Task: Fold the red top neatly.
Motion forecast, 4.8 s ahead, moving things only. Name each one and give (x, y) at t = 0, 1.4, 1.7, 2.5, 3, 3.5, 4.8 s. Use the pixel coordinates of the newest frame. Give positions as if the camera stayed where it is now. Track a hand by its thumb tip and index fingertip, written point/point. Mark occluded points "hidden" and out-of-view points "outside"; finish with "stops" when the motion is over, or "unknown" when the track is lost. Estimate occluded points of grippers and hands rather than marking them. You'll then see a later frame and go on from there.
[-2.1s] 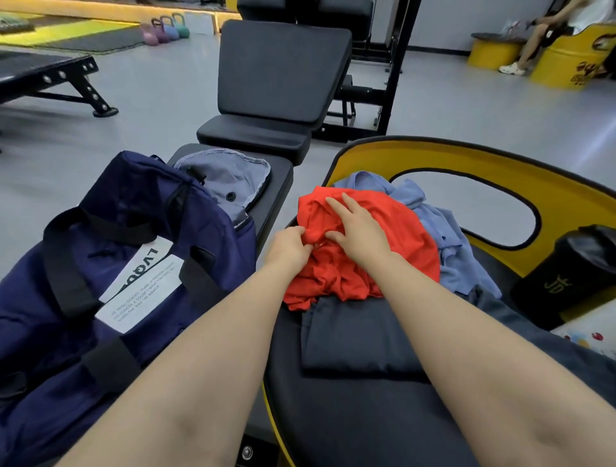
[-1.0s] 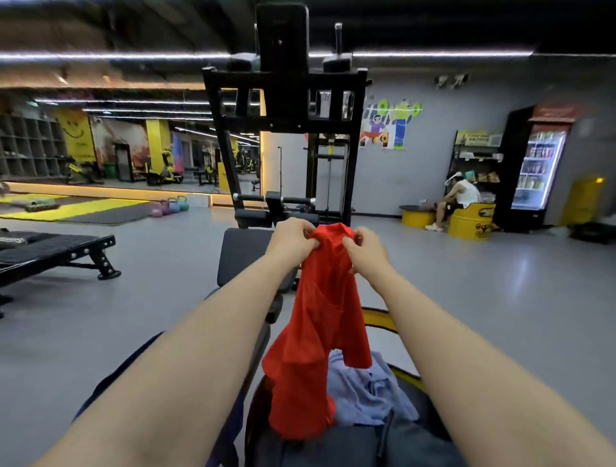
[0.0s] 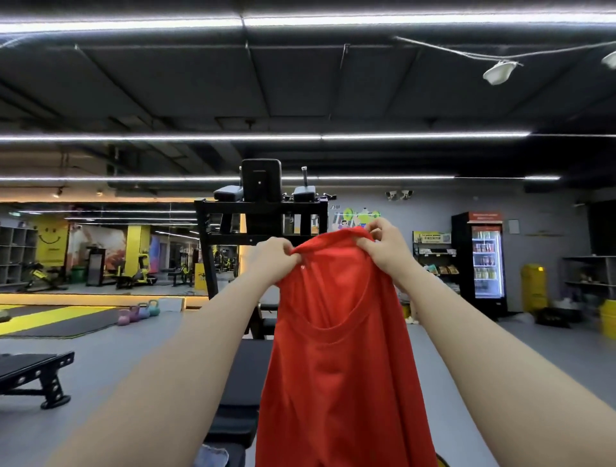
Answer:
red T-shirt: (342, 361) (322, 399) (324, 398) (335, 401) (333, 396) (340, 402) (342, 434)
left hand: (304, 252)/(298, 259) (259, 290)/(258, 289) (258, 275)/(256, 279) (258, 282)/(258, 286) (261, 277)/(261, 281) (276, 295)/(283, 288) (305, 296)/(298, 286)
right hand: (353, 236)/(358, 232) (367, 299)/(366, 295) (369, 292)/(366, 287) (397, 286)/(410, 299) (414, 285)/(415, 289) (382, 295)/(377, 287) (369, 293)/(381, 291)

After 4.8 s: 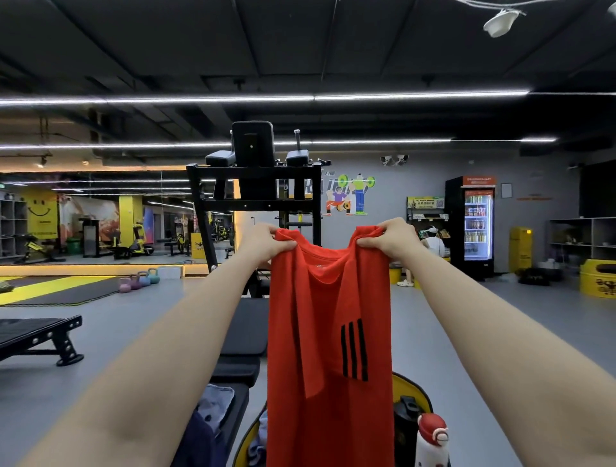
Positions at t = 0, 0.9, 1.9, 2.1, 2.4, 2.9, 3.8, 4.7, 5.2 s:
red T-shirt: (330, 354) (359, 410) outside outside outside outside outside outside outside
left hand: (297, 243)/(290, 235) (312, 261)/(300, 256) (296, 360)/(279, 364) (297, 373)/(280, 379) (294, 369)/(280, 376) (289, 376)/(278, 383) (284, 417)/(265, 408) outside outside
right hand: (354, 239)/(366, 238) (388, 259)/(397, 256) (342, 366)/(364, 358) (333, 379)/(351, 376) (324, 372)/(338, 371) (317, 382)/(326, 384) (315, 412)/(329, 396) outside outside

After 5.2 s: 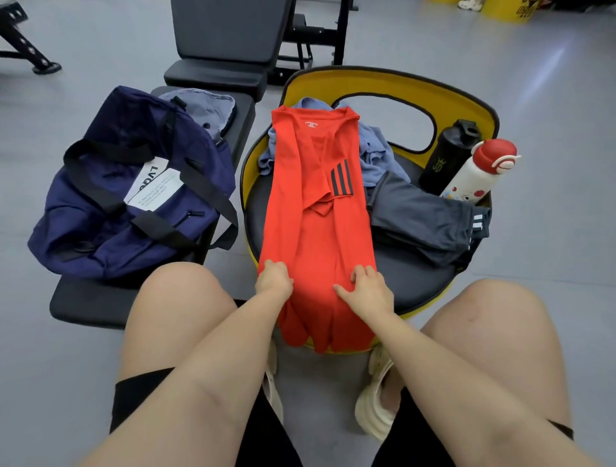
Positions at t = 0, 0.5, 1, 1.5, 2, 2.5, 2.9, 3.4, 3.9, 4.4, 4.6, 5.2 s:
left hand: (289, 276)/(279, 272) (284, 282)/(275, 277) (279, 291)/(276, 291) (293, 288)/(291, 285) (296, 282)/(294, 283) (292, 289)/(284, 287) (295, 280)/(284, 272) (351, 284)/(345, 278) (353, 293)/(350, 290) (341, 293)/(343, 293) (334, 304)/(337, 304) (274, 306)/(269, 303)
right hand: (335, 283)/(353, 278) (337, 286)/(353, 282) (337, 288)/(353, 281) (301, 312)/(304, 298) (308, 301)/(312, 308) (312, 304)/(315, 301) (335, 289)/(340, 289) (356, 284)/(360, 280) (362, 286)/(354, 286) (369, 286)/(372, 282) (372, 285)/(374, 288) (365, 311)/(380, 339)

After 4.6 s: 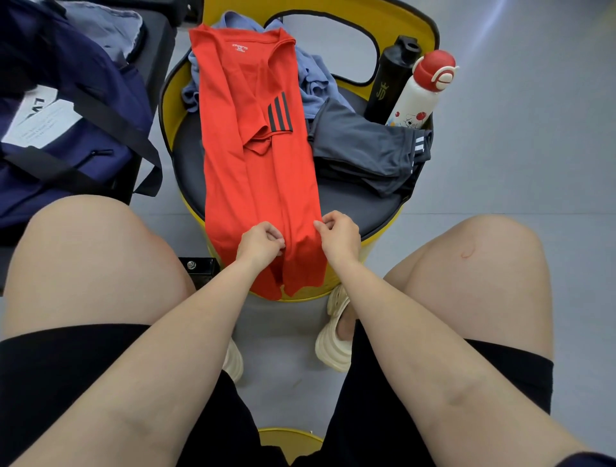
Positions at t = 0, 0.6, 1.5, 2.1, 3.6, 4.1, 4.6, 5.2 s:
red T-shirt: (260, 159) (259, 163) (260, 175) (262, 197) (257, 227) (254, 222) (257, 182) (258, 159)
left hand: (279, 242)/(281, 241) (215, 253)/(211, 252) (244, 286)/(238, 277) (231, 316)/(234, 309) (219, 316)/(220, 309) (216, 285)/(225, 276) (201, 206)/(206, 192) (202, 149)/(211, 143)
right hand: (318, 219)/(321, 222) (312, 245)/(329, 272) (315, 283)/(316, 277) (323, 300)/(319, 300) (332, 316)/(332, 302) (331, 273)/(329, 281) (333, 202)/(325, 202) (309, 142)/(302, 144)

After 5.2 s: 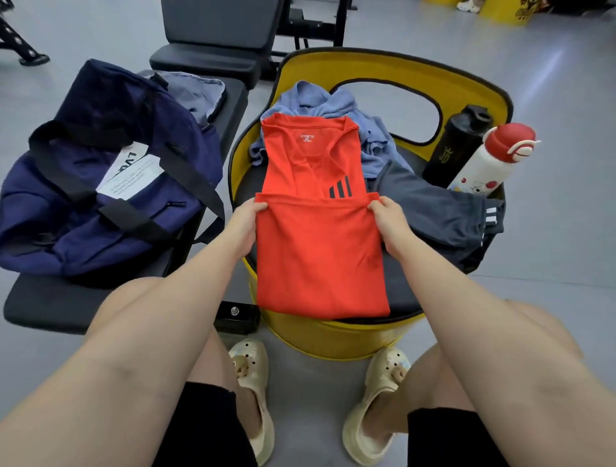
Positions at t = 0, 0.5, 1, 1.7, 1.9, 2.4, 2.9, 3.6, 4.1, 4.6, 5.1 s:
red T-shirt: (318, 220) (316, 216) (315, 212) (313, 215) (314, 215) (313, 218) (315, 228) (318, 286) (325, 373) (314, 358) (321, 294)
left hand: (265, 207)/(274, 200) (265, 206)/(266, 206) (302, 245)/(298, 218) (298, 307)/(304, 266) (270, 301)/(297, 263) (313, 312)/(320, 270) (264, 306)/(276, 287) (258, 346)/(262, 343) (252, 340)/(256, 343) (257, 294)/(255, 299) (256, 197)/(259, 203)
right hand: (371, 206)/(365, 208) (366, 209)/(367, 202) (327, 250)/(329, 226) (335, 298)/(338, 263) (344, 317)/(342, 269) (350, 308)/(337, 283) (377, 309)/(360, 290) (397, 345)/(389, 345) (397, 343)/(390, 341) (386, 289)/(381, 294) (402, 190)/(391, 196)

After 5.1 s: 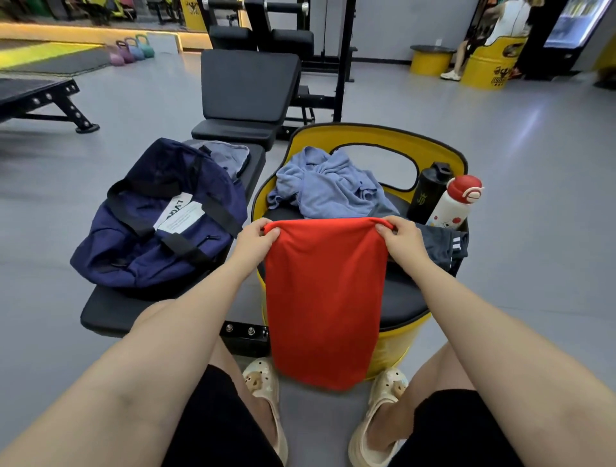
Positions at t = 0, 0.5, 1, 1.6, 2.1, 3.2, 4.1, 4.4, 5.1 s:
red T-shirt: (323, 299) (326, 218) (332, 68) (325, 160) (328, 224) (322, 252) (317, 246) (314, 251) (314, 252)
left hand: (277, 229)/(279, 233) (280, 117)/(283, 117) outside (280, 128)/(281, 127) (280, 231)/(279, 230) (278, 229)/(277, 229) (311, 231)/(306, 219) (288, 237)/(281, 225) (281, 240)/(264, 251)
right hand: (379, 223)/(371, 228) (388, 113)/(381, 116) outside (382, 131)/(376, 131) (383, 230)/(382, 234) (362, 222)/(360, 221) (318, 236)/(320, 230) (328, 236)/(333, 229) (316, 245)/(321, 237)

